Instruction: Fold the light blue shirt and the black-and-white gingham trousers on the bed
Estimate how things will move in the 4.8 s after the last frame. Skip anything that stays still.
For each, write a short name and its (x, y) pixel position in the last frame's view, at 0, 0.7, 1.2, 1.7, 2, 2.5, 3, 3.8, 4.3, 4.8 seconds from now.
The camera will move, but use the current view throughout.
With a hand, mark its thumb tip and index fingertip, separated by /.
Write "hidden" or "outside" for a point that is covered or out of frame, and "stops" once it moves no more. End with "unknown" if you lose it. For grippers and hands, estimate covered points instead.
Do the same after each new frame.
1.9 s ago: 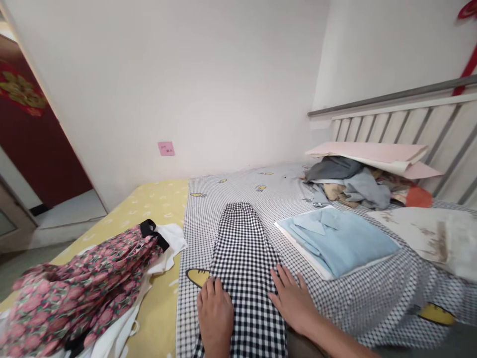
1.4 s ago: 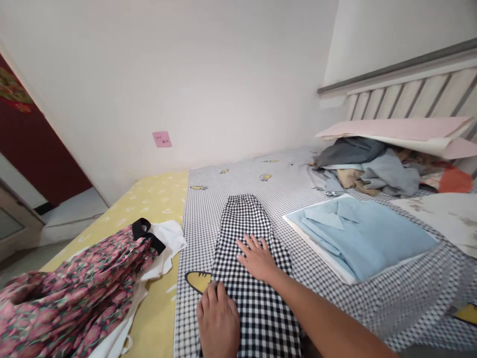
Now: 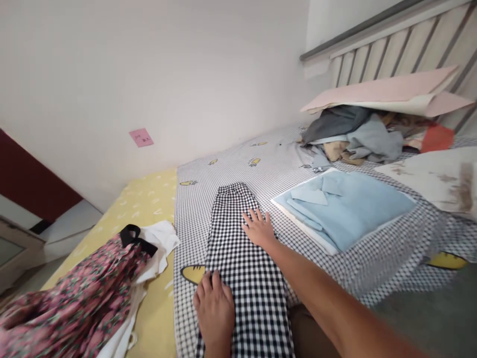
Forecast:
black-and-white gingham trousers: (242, 261) (242, 261) (248, 313) (248, 308) (245, 300) (244, 267) (241, 266) (241, 265) (243, 266) (244, 259)
left hand: (217, 285)/(216, 273) outside/(246, 348) outside outside outside (196, 341)/(204, 310) outside/(204, 340) (211, 357)/(202, 328) (216, 357)/(206, 327) (202, 340)/(198, 321)
right hand: (242, 224)/(244, 215) (285, 319)/(269, 288) outside outside outside (261, 259)/(259, 263) (260, 262)/(258, 257) (275, 248)/(268, 249) (247, 253)/(249, 250) (261, 245)/(262, 244)

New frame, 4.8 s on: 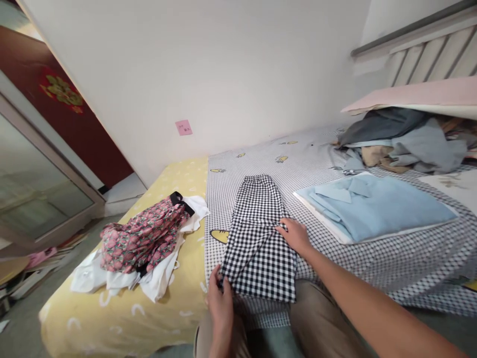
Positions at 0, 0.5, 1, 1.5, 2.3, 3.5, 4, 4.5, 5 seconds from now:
left hand: (222, 278)/(219, 267) (208, 283)/(211, 281) (230, 285)/(224, 283) (224, 275)/(223, 293) (226, 275)/(223, 292) (224, 276)/(226, 288) (224, 275)/(226, 282) (225, 272)/(226, 286) (224, 271)/(226, 284)
right hand: (277, 226)/(278, 226) (279, 225)/(280, 225) (280, 225)/(281, 225) (280, 223)/(280, 224) (276, 225)/(279, 226) (255, 221)/(257, 216) (253, 223)/(252, 213) (251, 239)/(248, 230) (244, 234)/(243, 224)

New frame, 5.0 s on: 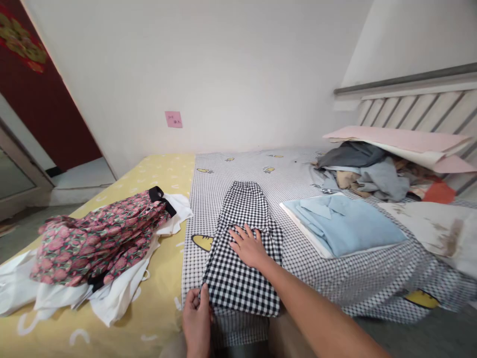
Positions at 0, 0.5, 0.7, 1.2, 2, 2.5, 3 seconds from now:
right hand: (230, 242)/(229, 231) (253, 268)/(245, 252) (264, 269)/(255, 254) (270, 317)/(258, 288) (287, 303)/(282, 292) (275, 315)/(272, 312) (276, 309)/(272, 303)

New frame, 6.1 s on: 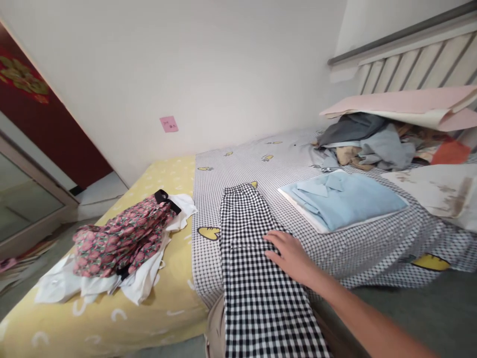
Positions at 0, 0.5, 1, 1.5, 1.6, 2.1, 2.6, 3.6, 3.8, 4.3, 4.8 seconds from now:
black-and-white gingham trousers: (253, 268) (254, 268) (255, 261) (255, 251) (254, 250) (258, 252) stops
right hand: (265, 249)/(261, 240) (248, 239)/(250, 240) (241, 240)/(237, 233) (241, 240)/(237, 230) (240, 240)/(236, 230) (273, 237)/(267, 224) (279, 236)/(272, 224) (283, 235)/(275, 225) stops

